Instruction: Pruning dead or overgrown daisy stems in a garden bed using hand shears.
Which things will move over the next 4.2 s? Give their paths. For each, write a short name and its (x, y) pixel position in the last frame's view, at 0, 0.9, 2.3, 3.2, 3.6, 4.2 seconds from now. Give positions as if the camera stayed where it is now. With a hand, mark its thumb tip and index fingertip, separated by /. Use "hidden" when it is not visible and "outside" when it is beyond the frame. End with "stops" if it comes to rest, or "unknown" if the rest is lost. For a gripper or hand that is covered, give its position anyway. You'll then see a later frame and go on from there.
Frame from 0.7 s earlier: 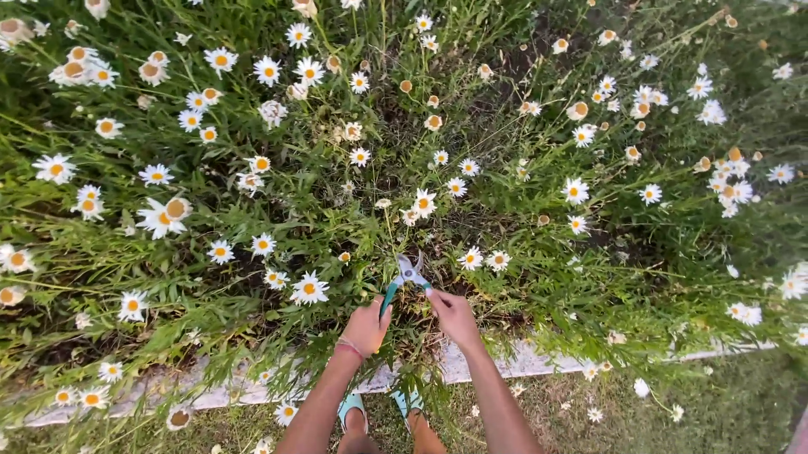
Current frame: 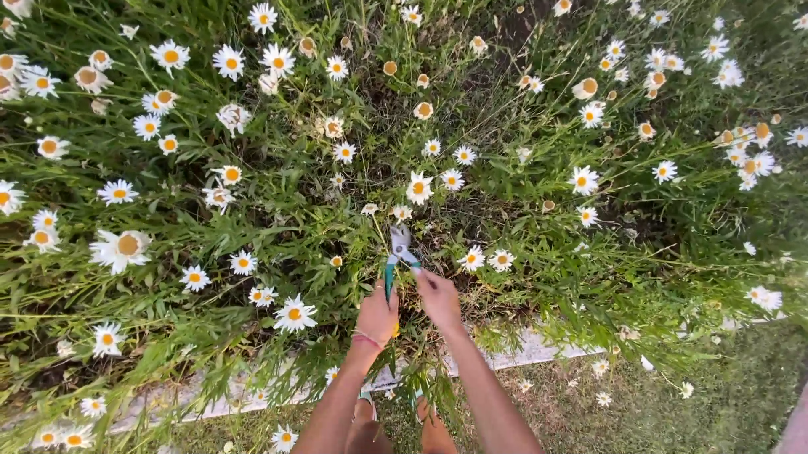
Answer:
teal-handled pruning shears: (400, 255) (385, 244) (517, 279) (480, 431) outside outside
left hand: (395, 290)/(391, 291) (396, 266)/(394, 277) (505, 308)/(499, 312) outside outside outside
right hand: (414, 277)/(416, 277) (404, 255)/(403, 255) (538, 295)/(528, 300) outside/(508, 446) outside outside

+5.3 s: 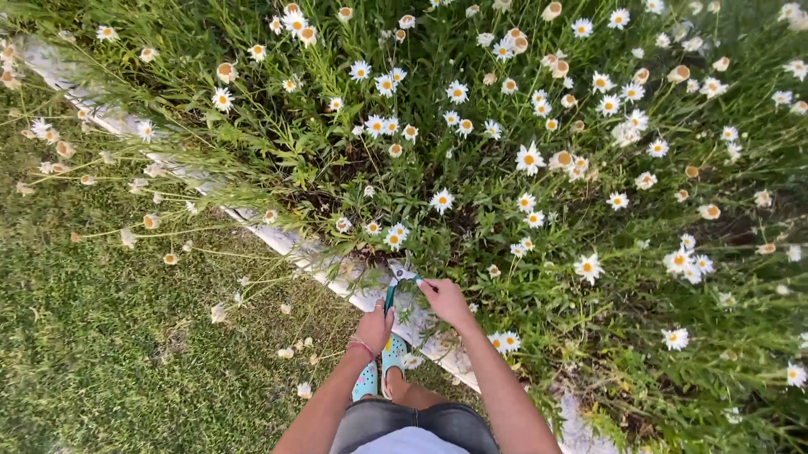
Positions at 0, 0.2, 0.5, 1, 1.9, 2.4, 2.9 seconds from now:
teal-handled pruning shears: (400, 277) (398, 256) (396, 241) (390, 269) (379, 251) (356, 254) (347, 231)
left hand: (394, 309)/(386, 308) (397, 283)/(388, 291) (406, 267)/(399, 276) (388, 303)/(381, 302) (380, 284)/(370, 282) (357, 291)/(352, 289) (344, 264)/(342, 268)
right hand: (422, 284)/(422, 283) (422, 256)/(420, 256) (413, 254)/(411, 255) (412, 276)/(409, 273) (404, 255)/(398, 258) (378, 259)/(375, 260) (363, 240)/(357, 245)

